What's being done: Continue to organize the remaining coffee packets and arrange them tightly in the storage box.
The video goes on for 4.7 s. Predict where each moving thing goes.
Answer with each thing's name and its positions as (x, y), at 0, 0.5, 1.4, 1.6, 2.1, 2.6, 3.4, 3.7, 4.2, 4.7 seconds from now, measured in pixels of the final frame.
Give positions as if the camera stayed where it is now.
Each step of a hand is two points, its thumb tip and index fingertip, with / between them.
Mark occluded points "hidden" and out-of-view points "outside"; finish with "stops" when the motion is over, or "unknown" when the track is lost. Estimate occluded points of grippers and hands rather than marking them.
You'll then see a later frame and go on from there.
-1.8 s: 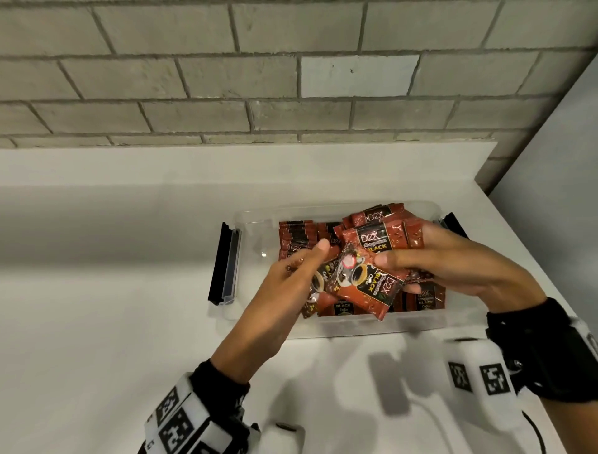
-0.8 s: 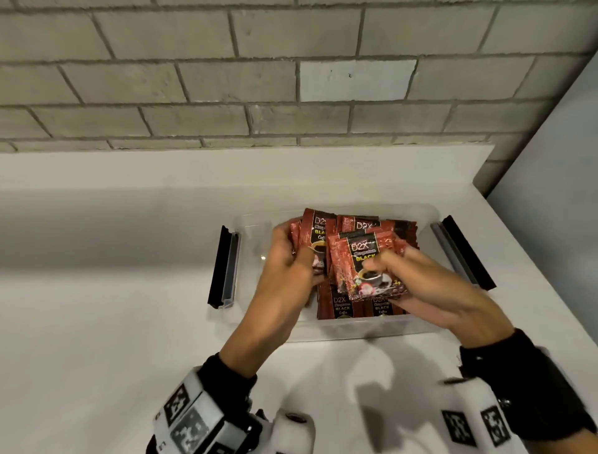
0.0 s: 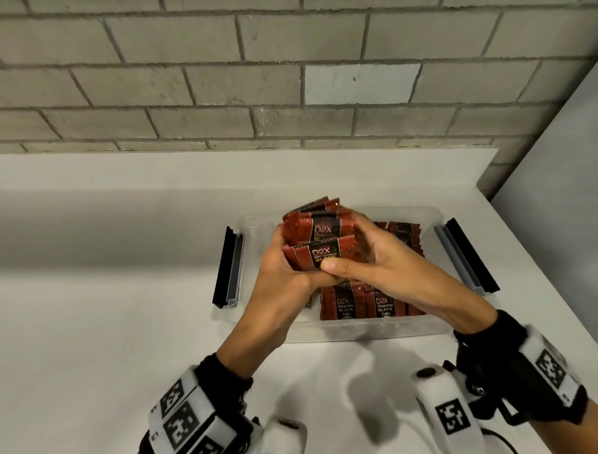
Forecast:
bunch of red coffee packets: (321, 238) (298, 208) (297, 196) (295, 206) (289, 202) (291, 249) (290, 279) (293, 285) stops
left hand: (342, 281)/(320, 226) (317, 262)/(292, 196) (323, 232)/(298, 190) (321, 231)/(291, 187) (309, 229)/(284, 190) (306, 276)/(306, 257) (291, 319)/(297, 292) (277, 316)/(289, 284) (276, 299)/(287, 287) (288, 222)/(309, 244)
right hand: (318, 259)/(321, 201) (301, 228)/(327, 150) (280, 173)/(295, 158) (284, 169)/(295, 180) (268, 196)/(281, 177) (300, 272)/(280, 250) (298, 306)/(302, 247) (301, 302)/(303, 252) (326, 261)/(317, 253) (329, 249)/(315, 243)

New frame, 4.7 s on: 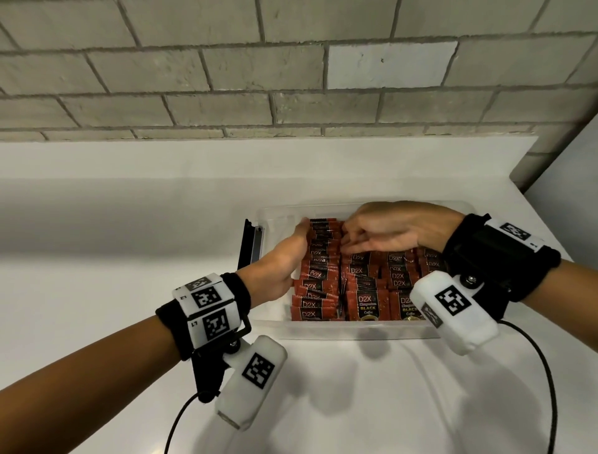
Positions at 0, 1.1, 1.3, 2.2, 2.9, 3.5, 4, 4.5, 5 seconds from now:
left hand: (309, 216)/(331, 239) (301, 219)/(306, 248) (306, 216)/(330, 249) (301, 217)/(298, 245) (308, 235)/(320, 266) (313, 237)/(330, 274) (317, 241)/(328, 283) (324, 244)/(309, 258) (355, 207)/(343, 215)
right hand: (352, 245)/(336, 238) (345, 250)/(332, 245) (341, 252)/(334, 245) (343, 245)/(337, 242) (337, 247)/(336, 246) (334, 263)/(323, 256) (379, 284)/(364, 283) (387, 286)/(367, 284) (397, 243)/(387, 238)

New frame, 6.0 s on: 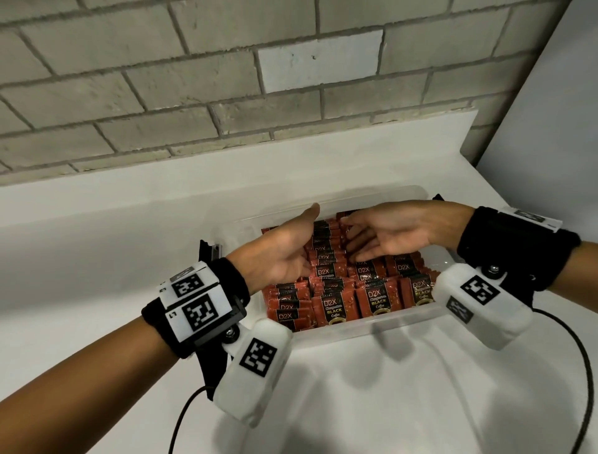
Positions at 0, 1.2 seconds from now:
left hand: (321, 209)/(331, 246) (285, 243)/(298, 267)
right hand: (340, 227)/(341, 243) (347, 310)/(341, 302)

